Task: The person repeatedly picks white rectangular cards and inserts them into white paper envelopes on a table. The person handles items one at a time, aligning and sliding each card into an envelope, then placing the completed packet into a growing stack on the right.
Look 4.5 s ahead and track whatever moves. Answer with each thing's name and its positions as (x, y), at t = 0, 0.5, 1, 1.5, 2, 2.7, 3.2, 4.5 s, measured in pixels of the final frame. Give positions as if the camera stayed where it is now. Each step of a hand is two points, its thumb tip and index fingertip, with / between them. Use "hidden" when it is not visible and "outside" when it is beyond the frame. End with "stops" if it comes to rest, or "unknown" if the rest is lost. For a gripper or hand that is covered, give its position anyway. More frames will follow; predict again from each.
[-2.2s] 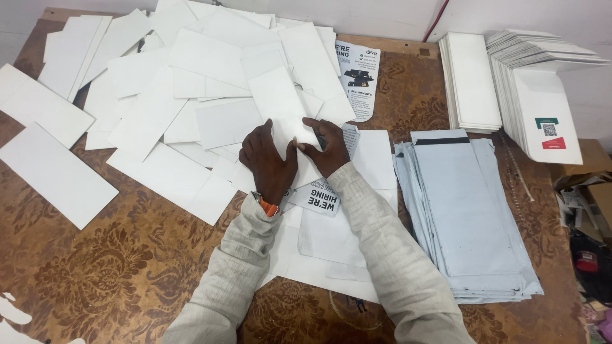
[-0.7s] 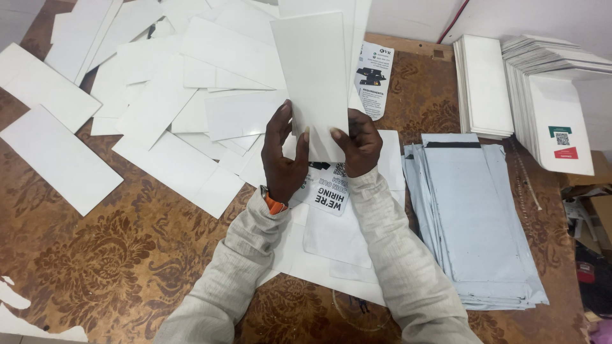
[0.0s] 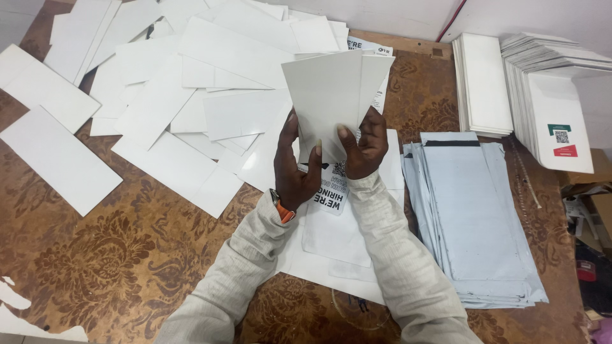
bunch of white envelopes: (335, 100) (340, 101) (346, 109) (341, 104) (343, 104) (345, 111) (346, 115) (325, 103)
left hand: (315, 145)/(292, 115) (325, 150)/(297, 113) (327, 150)/(300, 112) (317, 148)/(307, 123) (319, 149)/(307, 129) (323, 153)/(310, 137) (321, 153)/(310, 143) (317, 146)/(305, 139)
right hand: (341, 128)/(359, 106) (337, 130)/(352, 109) (335, 131)/(355, 110) (332, 138)/(347, 119) (333, 137)/(348, 119) (329, 144)/(346, 124) (328, 146)/(347, 122) (322, 166)/(353, 118)

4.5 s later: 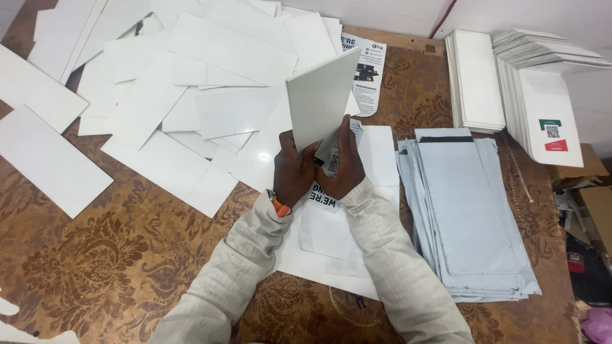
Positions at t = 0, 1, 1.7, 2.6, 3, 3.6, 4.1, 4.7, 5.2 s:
bunch of white envelopes: (321, 100) (325, 97) (346, 86) (430, 58) (487, 56) (487, 66) (480, 74) stops
left hand: (313, 144)/(301, 137) (319, 150)/(309, 141) (328, 150)/(321, 142) (311, 146)/(319, 148) (318, 148)/(322, 150) (321, 147)/(325, 151) stops
right hand: (318, 164)/(350, 116) (313, 162)/(350, 116) (320, 153)/(363, 112) (396, 101)/(447, 56) (450, 103)/(498, 69) (460, 114)/(488, 101) (460, 113)/(487, 104) (462, 111)/(484, 110) (462, 114)/(481, 112)

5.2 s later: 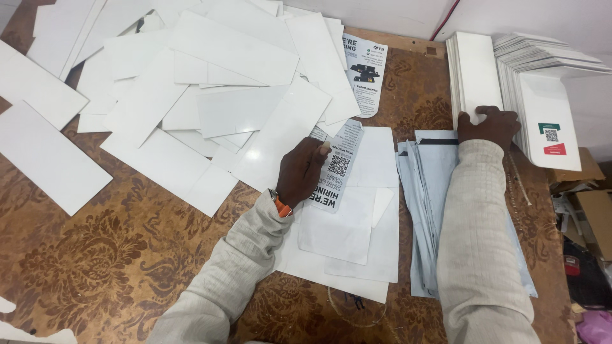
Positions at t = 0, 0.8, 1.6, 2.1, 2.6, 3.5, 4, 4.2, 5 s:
bunch of white envelopes: (282, 134) (282, 134) (295, 138) (296, 140) (302, 132) (307, 133) (304, 134) stops
"We're hiring" flyer: (364, 75) (364, 75) (364, 75) (364, 75) (364, 75) (406, 82) (390, 77) (394, 72) (364, 71)
left hand: (324, 147)/(324, 153) (322, 148)/(323, 151) (269, 118)/(248, 101) (269, 126)/(228, 106) (280, 130)/(258, 117) (277, 127)/(261, 117) stops
right hand: (461, 117)/(480, 115) (348, 125)/(358, 93) (306, 156)/(328, 132) (315, 144)/(347, 105) (317, 143)/(351, 104) (328, 130)/(359, 105) (325, 134)/(348, 107) (325, 140)/(344, 112) (323, 139)/(331, 108)

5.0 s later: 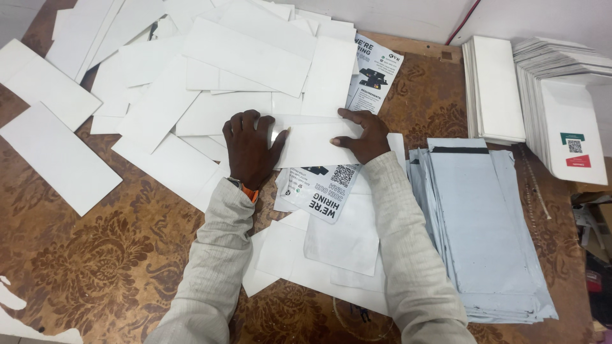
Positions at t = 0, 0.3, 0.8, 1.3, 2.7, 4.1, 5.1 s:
bunch of white envelopes: (311, 142) (310, 143) (313, 144) (318, 140) (334, 139) (366, 142) (334, 153)
left hand: (285, 132)/(270, 121) (286, 133)/(272, 120) (291, 134)/(280, 121) (307, 141)/(282, 112) (320, 145)/(300, 126) (319, 147)/(312, 132) (316, 143)/(307, 130)
right hand: (332, 145)/(340, 114) (325, 146)/(335, 111) (325, 131)/(339, 110) (329, 132)/(352, 104) (352, 130)/(434, 116) (444, 122)/(474, 105) (369, 130)/(391, 109)

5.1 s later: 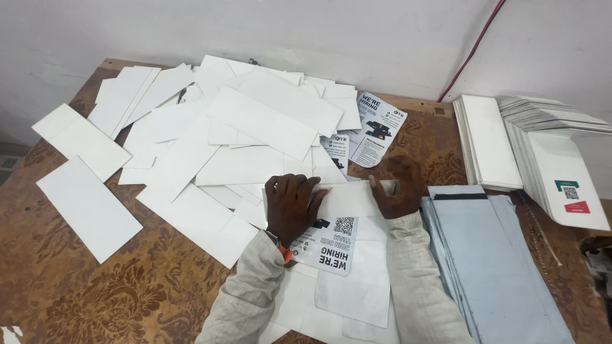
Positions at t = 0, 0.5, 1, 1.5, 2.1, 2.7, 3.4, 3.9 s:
bunch of white envelopes: (339, 199) (338, 196) (330, 190) stops
left hand: (323, 190)/(314, 179) (322, 189)/(314, 183) (298, 180)/(279, 165) (262, 187)/(265, 156) (267, 190)/(272, 158) (290, 173)/(292, 166) (289, 170)/(297, 179) (280, 171)/(286, 189)
right hand: (371, 177)/(390, 159) (355, 192)/(369, 182) (355, 188)/(369, 181) (355, 189)/(367, 175) (357, 191)/(369, 178) (358, 189)/(370, 178) (356, 187)/(370, 178) (349, 202)/(371, 181)

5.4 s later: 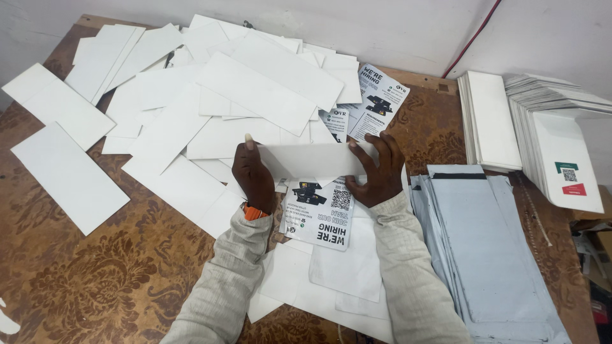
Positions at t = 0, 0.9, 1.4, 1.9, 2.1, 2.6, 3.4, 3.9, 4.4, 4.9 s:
bunch of white envelopes: (311, 161) (406, 84) (520, 76) (484, 112) (484, 111) (488, 110) (485, 111) (481, 118) stops
left hand: (248, 140)/(260, 159) (257, 136)/(276, 145) (261, 137)/(277, 147) (266, 137)/(281, 148) (267, 136)/(282, 149) (268, 136)/(283, 149) (267, 137)/(282, 150) (272, 138)/(282, 150) (287, 149)/(276, 143) (298, 156)/(259, 136)
right hand: (352, 176)/(353, 146) (405, 141)/(455, 123) (493, 113)/(541, 94) (468, 144)/(500, 148) (468, 144)/(499, 149) (469, 138)/(501, 145) (468, 138)/(501, 145) (462, 124)/(506, 114) (316, 148)/(337, 112) (296, 147)/(310, 118)

